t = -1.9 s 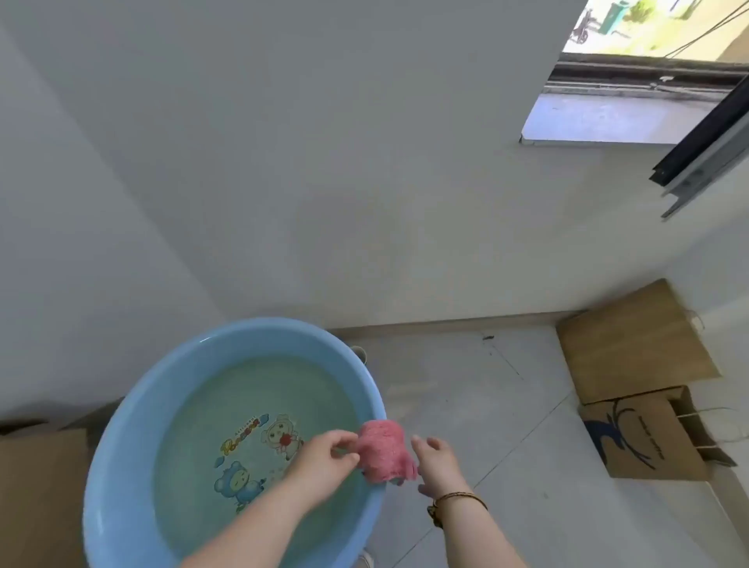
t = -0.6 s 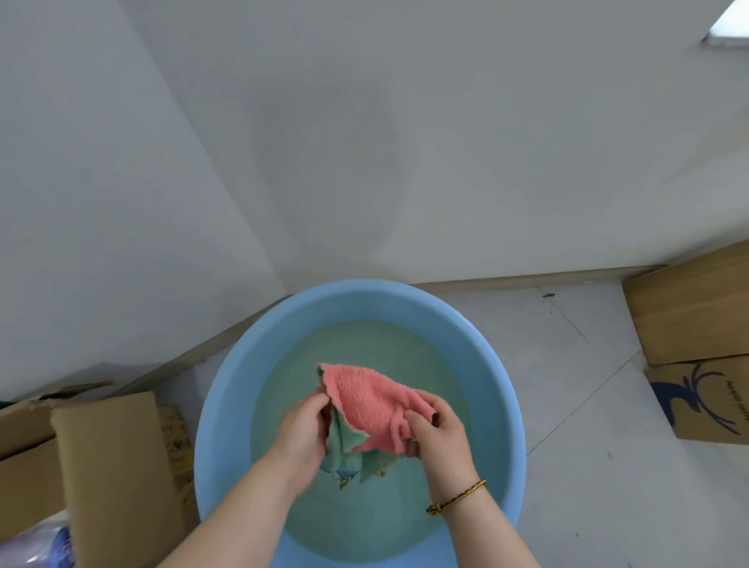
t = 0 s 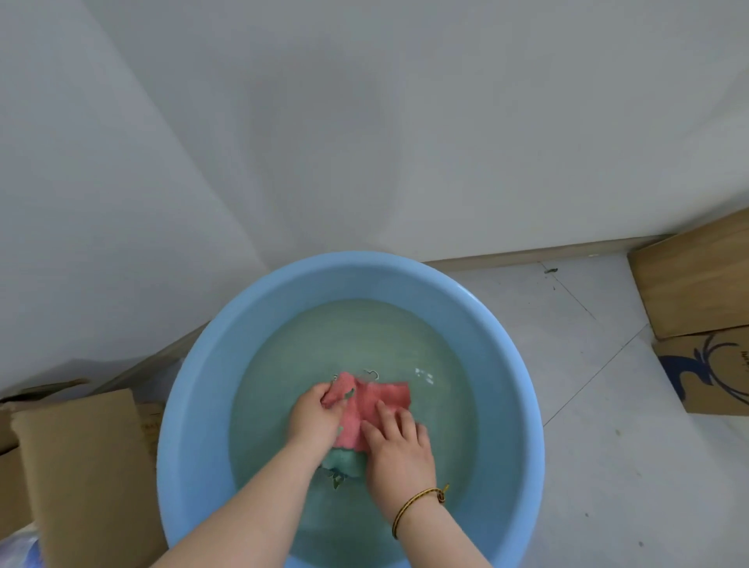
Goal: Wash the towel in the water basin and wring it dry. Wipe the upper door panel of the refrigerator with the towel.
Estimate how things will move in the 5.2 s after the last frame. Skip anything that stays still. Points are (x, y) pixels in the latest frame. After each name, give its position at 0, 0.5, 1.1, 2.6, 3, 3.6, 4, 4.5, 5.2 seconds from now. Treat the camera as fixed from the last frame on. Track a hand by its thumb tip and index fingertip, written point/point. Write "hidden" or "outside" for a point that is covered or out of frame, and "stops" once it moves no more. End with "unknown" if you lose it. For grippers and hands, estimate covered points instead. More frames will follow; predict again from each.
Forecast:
pink and green towel: (363, 417) (348, 434) (359, 408) (385, 420) (375, 419) (363, 417) (393, 400) hidden hidden
left hand: (339, 401)/(345, 402) (324, 412)/(334, 396) (344, 380)/(358, 386) (405, 369)/(404, 481) (376, 447)/(384, 459) (350, 416)/(329, 418) (367, 363)/(371, 337) (669, 445)/(664, 380) unknown
right hand: (361, 499)/(354, 473) (377, 416)/(389, 409) (350, 456)/(344, 415) (405, 365)/(411, 393) (389, 445)/(393, 428) (338, 426)/(358, 441) (363, 421)/(373, 390) unknown

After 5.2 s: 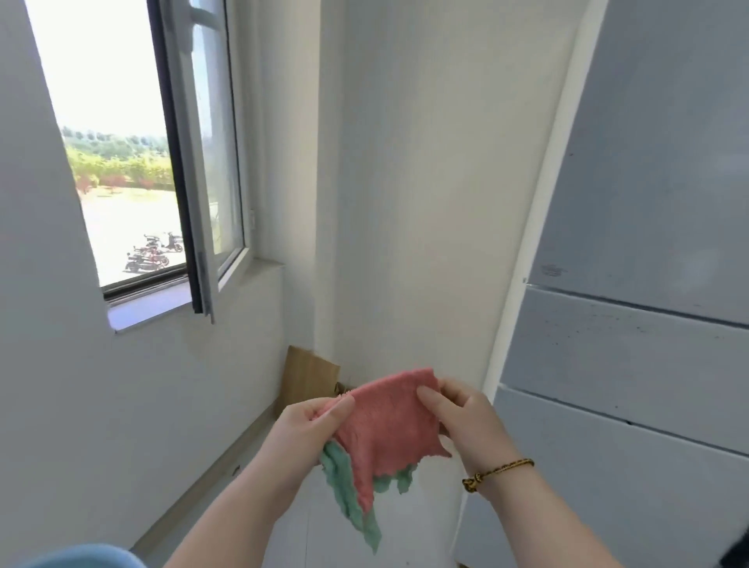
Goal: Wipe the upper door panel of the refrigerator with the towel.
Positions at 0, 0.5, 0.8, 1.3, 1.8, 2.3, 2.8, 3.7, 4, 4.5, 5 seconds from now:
pink and green towel: (383, 436) (609, 375) (636, 304) (684, 246) outside outside outside outside outside (592, 9) outside
left hand: (354, 397)/(368, 416) (577, 348)/(571, 355) (640, 267)/(646, 275) (661, 209)/(663, 197) (588, 108)/(593, 82) (610, 67)/(609, 33) (612, 65)/(620, 40) (620, 88)/(621, 44) (615, 85)/(621, 56) stops
right hand: (413, 386)/(406, 396) (645, 331)/(651, 334) (640, 277)/(644, 276) (689, 221)/(690, 212) outside outside outside outside outside outside outside

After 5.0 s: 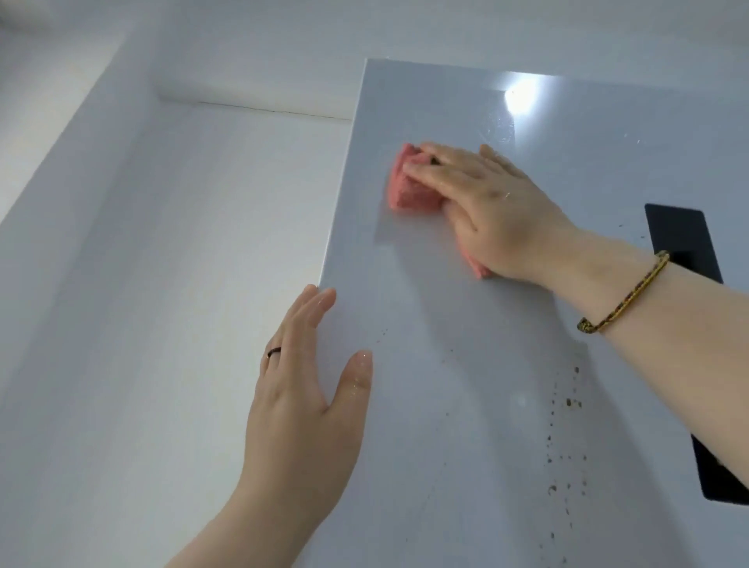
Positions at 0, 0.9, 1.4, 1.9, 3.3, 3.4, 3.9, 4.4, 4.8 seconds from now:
pink and green towel: (418, 187) (477, 231) (551, 212) (644, 122) outside (729, 314) (712, 369) (739, 282) outside
left hand: (366, 354)/(358, 298) (373, 359)/(337, 283) (371, 361)/(341, 282) (543, 340)/(503, 294) (554, 338)/(508, 267) (576, 344)/(504, 274) (570, 352)/(489, 297) (641, 344)/(596, 281) (715, 349)/(611, 288)
right hand: (446, 186)/(406, 154) (504, 255)/(473, 209) (565, 235)/(557, 178) (663, 140)/(649, 97) outside/(740, 203) outside/(713, 288) outside/(698, 341) outside/(725, 267) outside

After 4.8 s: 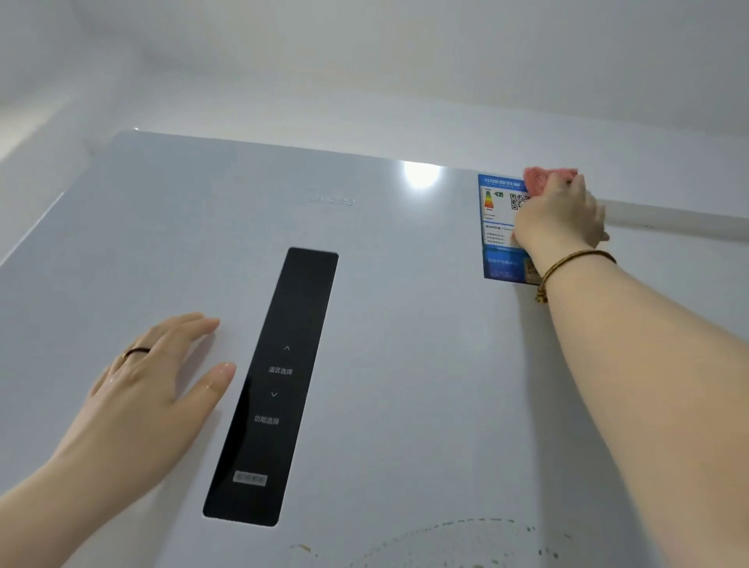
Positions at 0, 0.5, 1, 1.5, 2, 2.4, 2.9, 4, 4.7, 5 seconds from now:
pink and green towel: (548, 180) (466, 275) (480, 420) (384, 442) (374, 400) (381, 490) (523, 539) outside outside outside
left hand: (228, 369)/(226, 318) (241, 386)/(225, 329) (217, 395)/(218, 339) (204, 404)/(213, 346) (171, 543)/(212, 464) (189, 562)/(213, 459) (217, 562)/(220, 458) outside/(224, 452) outside/(221, 457) outside/(169, 485)
right hand: (538, 204)/(556, 176) (481, 302)/(461, 262) (511, 457)/(474, 392) (417, 472)/(379, 414) (395, 446)/(383, 376) (427, 538)/(385, 463) outside/(508, 501) outside outside outside/(298, 561)

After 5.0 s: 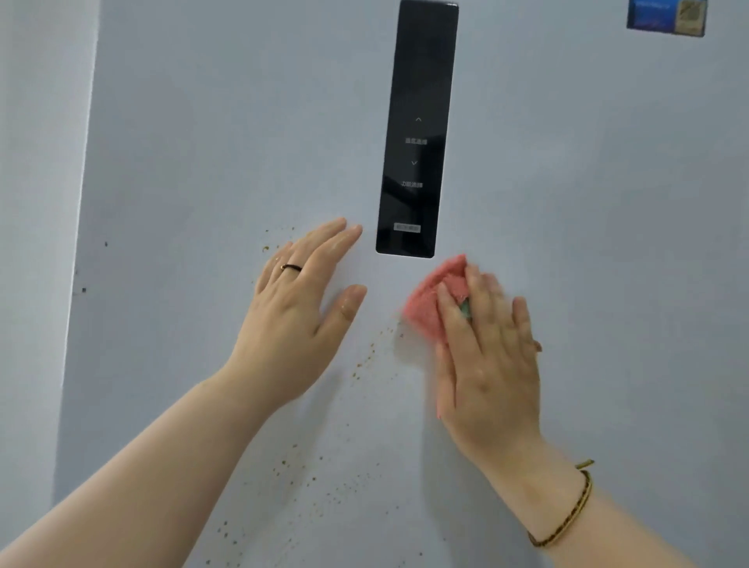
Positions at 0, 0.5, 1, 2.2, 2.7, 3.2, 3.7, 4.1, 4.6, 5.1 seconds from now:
pink and green towel: (437, 301) (334, 313) (247, 335) (109, 178) (92, 284) (92, 322) (189, 388) (193, 373) (78, 497) (146, 531)
left hand: (361, 284)/(366, 221) (78, 282)/(53, 221) (72, 341)/(60, 298) (22, 359)/(51, 335) (16, 366)/(54, 343) (17, 371)/(47, 350) (53, 374)/(66, 336) (38, 413)/(86, 382) (25, 432)/(65, 411) (95, 474)/(96, 409)
right hand: (453, 323)/(452, 277) (349, 336)/(354, 283) (277, 353)/(262, 303) (132, 200)/(123, 155) (132, 316)/(129, 270) (132, 344)/(128, 302) (232, 416)/(196, 361) (231, 408)/(208, 347) (108, 546)/(97, 483) (195, 567)/(153, 492)

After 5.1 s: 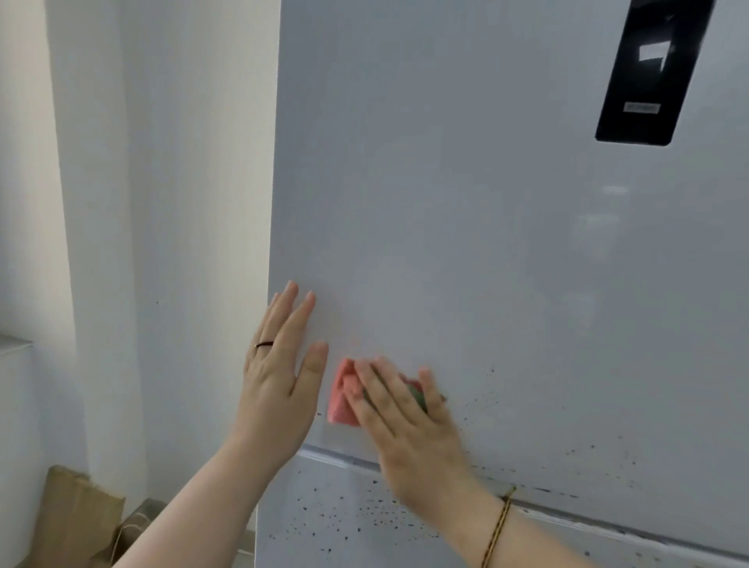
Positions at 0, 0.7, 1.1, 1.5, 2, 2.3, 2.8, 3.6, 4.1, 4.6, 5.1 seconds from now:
pink and green towel: (350, 394) (413, 465) (478, 475) (600, 423) (747, 424) outside outside outside (726, 543) outside outside
left hand: (331, 340)/(317, 291) (408, 387)/(370, 315) (442, 408)/(406, 345) (463, 416)/(413, 344) (519, 417)/(456, 357) (566, 427)/(516, 371) (649, 452)/(610, 395) (686, 516)/(689, 530) (708, 510)/(720, 503) (582, 467)/(592, 458) (498, 438)/(450, 385)
right hand: (385, 427)/(357, 364) (449, 479)/(408, 436) (521, 492)/(492, 451) (623, 452)/(627, 401) (741, 447)/outside outside outside outside outside outside outside

